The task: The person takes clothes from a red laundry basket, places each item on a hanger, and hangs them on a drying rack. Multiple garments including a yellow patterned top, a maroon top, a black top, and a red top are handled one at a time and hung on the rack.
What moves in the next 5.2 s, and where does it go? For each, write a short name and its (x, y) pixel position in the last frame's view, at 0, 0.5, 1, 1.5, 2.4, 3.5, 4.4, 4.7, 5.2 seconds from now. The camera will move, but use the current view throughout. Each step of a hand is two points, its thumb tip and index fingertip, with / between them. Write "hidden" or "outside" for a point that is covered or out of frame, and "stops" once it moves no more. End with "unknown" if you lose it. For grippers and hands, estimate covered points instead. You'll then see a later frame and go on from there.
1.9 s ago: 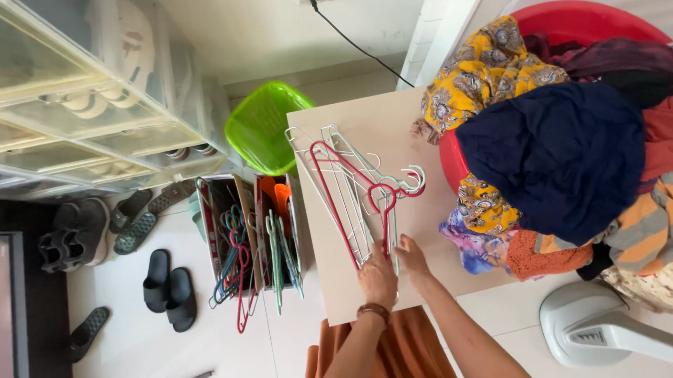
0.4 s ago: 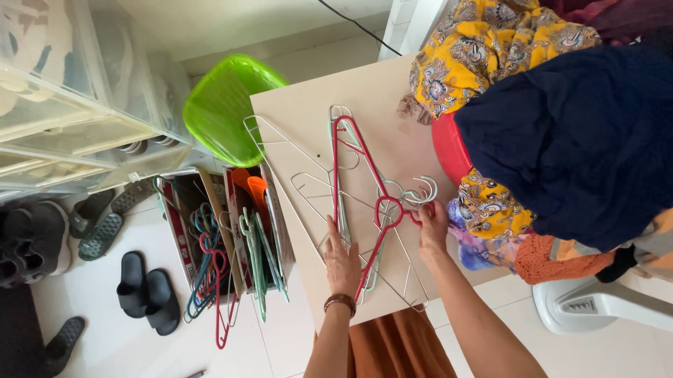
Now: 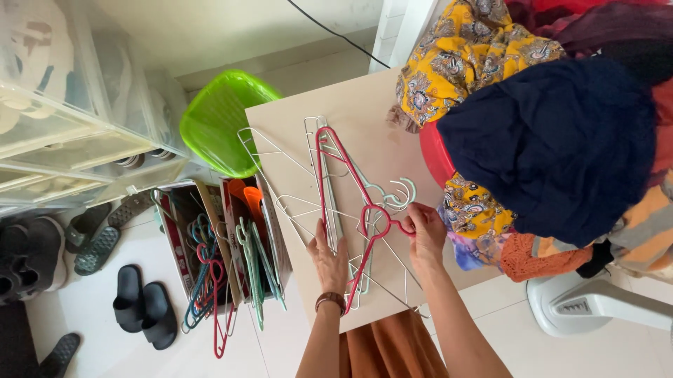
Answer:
red plastic hanger: (355, 210) (383, 201) stops
bunch of pale green and white wire hangers: (345, 205) (353, 227) stops
navy blue garment: (549, 150) (549, 150) (549, 150) (544, 162) (581, 223) (579, 177) (602, 218) (598, 219) outside
yellow patterned top: (463, 63) (463, 63) (463, 63) (463, 63) (463, 63) (463, 63) (463, 63) (480, 67) outside
left hand: (345, 238)/(321, 220) (351, 250)/(342, 221) (380, 280)/(376, 243) (583, 299)/(588, 253) outside (610, 180)/(591, 126) (603, 223)/(555, 175) (566, 224)/(515, 189) (669, 196)/(602, 167)
right hand: (407, 205)/(414, 206) (393, 177)/(400, 159) (495, 241)/(493, 231) outside outside outside (648, 181)/(672, 113) outside unknown

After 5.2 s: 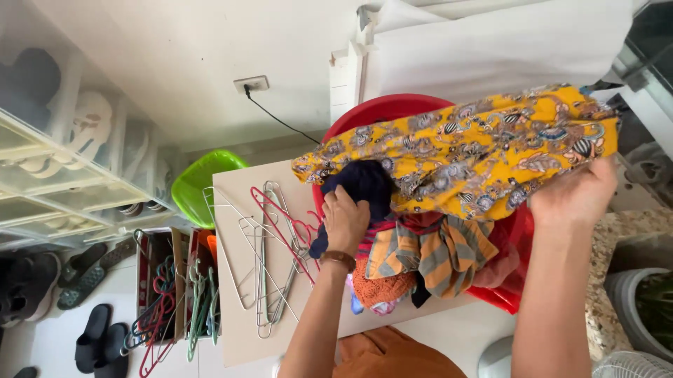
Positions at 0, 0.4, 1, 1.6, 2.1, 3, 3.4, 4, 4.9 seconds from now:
navy blue garment: (360, 191) (337, 184) stops
yellow patterned top: (473, 155) (413, 173) (418, 178) (405, 180) (337, 187) (177, 296) (360, 273) (395, 259) (370, 244)
left hand: (358, 202)/(340, 189) (396, 202)/(398, 202) (390, 219)/(390, 190) (369, 186)/(368, 169) (153, 245)/(155, 231) outside outside (419, 247)/(419, 232) (202, 271)/(144, 237)
right hand: (596, 145)/(578, 126) (486, 195)/(473, 176) (521, 186)/(533, 170) (446, 227)/(480, 196) (397, 195)/(396, 184) (192, 333)/(171, 308) (591, 356)/(528, 266) (436, 196)/(411, 139) (503, 255)/(489, 242)

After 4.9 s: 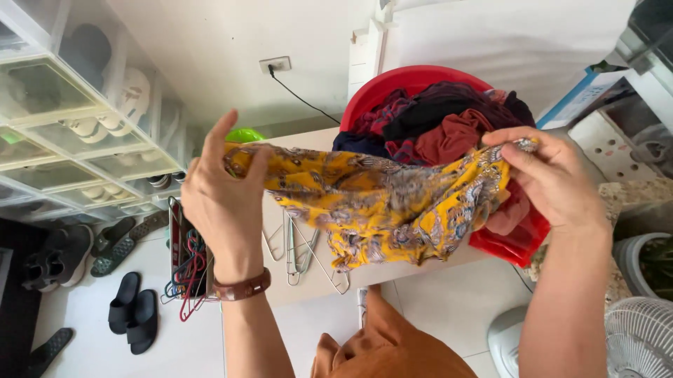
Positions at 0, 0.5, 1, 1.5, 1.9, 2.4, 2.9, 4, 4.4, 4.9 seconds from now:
red plastic hanger: (317, 206) (317, 206) (317, 206) (317, 206) (317, 206) (297, 178) (307, 189) (254, 145) (413, 96) (522, 102)
yellow patterned top: (384, 202) (408, 239) (419, 187) (438, 184) (438, 184) (438, 184) (438, 184) (438, 184) (438, 184) (427, 199)
left hand: (266, 154)/(229, 114) (266, 181)/(259, 169) (332, 69)/(330, 68) (280, 171)/(276, 157) (274, 215)/(271, 204) (290, 219)/(290, 209) (289, 216)/(286, 205) (238, 147)/(243, 145) (364, 104)/(365, 102) (403, 114)/(397, 115)
right hand: (508, 150)/(495, 142) (610, 208)/(604, 175) (534, 75)/(542, 48) (353, 134)/(344, 126) (318, 211)/(322, 202) (301, 185)/(307, 177) (322, 182)/(317, 175) (295, 132)/(299, 132) (449, 92)/(446, 82) (560, 90)/(561, 85)

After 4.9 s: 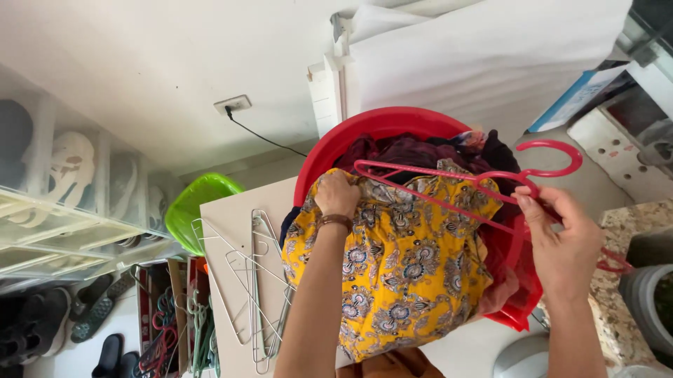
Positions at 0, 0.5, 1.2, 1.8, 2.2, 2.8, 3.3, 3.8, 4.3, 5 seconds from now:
red plastic hanger: (478, 200) (474, 192) (399, 168) (352, 154) (342, 162) (275, 229) outside outside outside outside
yellow patterned top: (400, 257) (400, 254) (398, 257) (385, 249) (388, 250) (367, 265) outside outside outside outside
left hand: (347, 187)/(342, 186) (321, 167)/(322, 172) (361, 154)/(369, 135) (331, 164)/(334, 151) (318, 184)/(323, 172) (201, 309)/(215, 284) outside unknown
right hand: (523, 202)/(525, 194) (510, 187)/(519, 173) (415, 162)/(417, 153) (456, 156)/(463, 158) (430, 160)/(436, 150) (409, 147)/(407, 132) outside unknown

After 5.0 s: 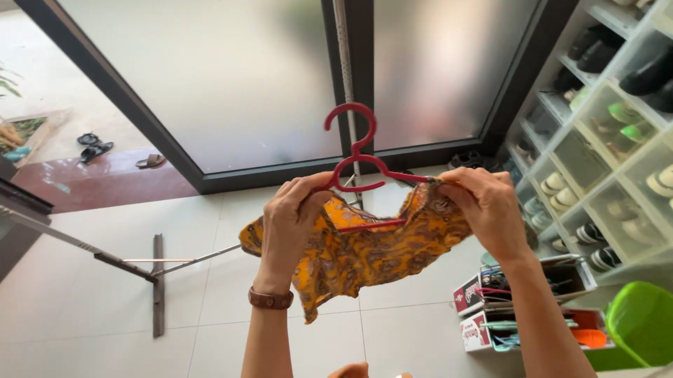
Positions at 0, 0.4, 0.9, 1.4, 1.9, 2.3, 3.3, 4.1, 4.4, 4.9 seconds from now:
red plastic hanger: (360, 194) (369, 161) (306, 126) (266, 85) (277, 66) (293, 29) outside hidden hidden hidden
yellow patterned top: (363, 250) (310, 218) (262, 180) (257, 126) (251, 95) (248, 66) (243, 13) (295, 39) hidden hidden
left hand: (332, 194)/(334, 173) (214, 208)/(212, 193) (229, 122)/(230, 119) (195, 70)/(201, 71) (213, 48)/(218, 54) (212, 50)/(203, 29) (239, 23)/(243, 10) (353, 149)/(362, 148) (448, 369)/outside outside
right hand: (442, 187)/(437, 181) (436, 173)/(434, 161) (371, 142)/(370, 130) (390, 126)/(390, 118) (333, 93)/(330, 84) (333, 59)/(337, 45) (294, 20)/(303, 13) (371, 210)/(379, 206) outside outside

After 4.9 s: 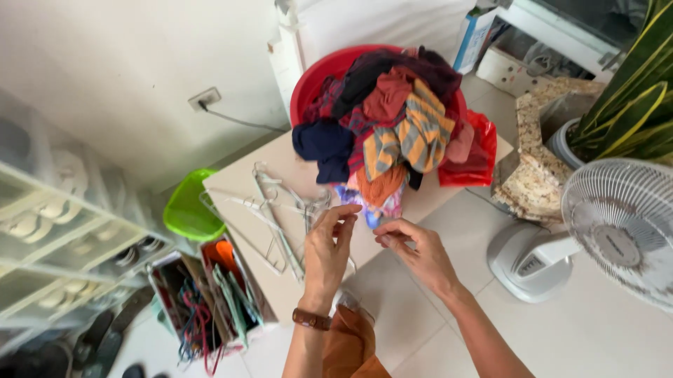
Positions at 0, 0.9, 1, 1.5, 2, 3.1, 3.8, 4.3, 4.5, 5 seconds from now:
maroon tie-dye top: (431, 71) (431, 71) (431, 71) (389, 20) outside (366, 97) (359, 105) (366, 90) (375, 86) (416, 150)
left hand: (351, 219)/(361, 207) (347, 76)/(335, 66) (346, 78)/(331, 69) (331, 65)/(331, 52) (374, 23)/(365, 21) (363, 31)/(359, 23) (374, 90)/(362, 69) (387, 48)/(377, 33) (394, 66)/(371, 31) (376, 140)/(369, 124)
right hand: (381, 237)/(376, 232) (395, 46)/(395, 38) (399, 42)/(396, 32) outside outside (403, 44)/(388, 21) (395, 50)/(392, 41) (391, 37)/(370, 55) (380, 52)/(374, 41) (425, 73)/(414, 68)

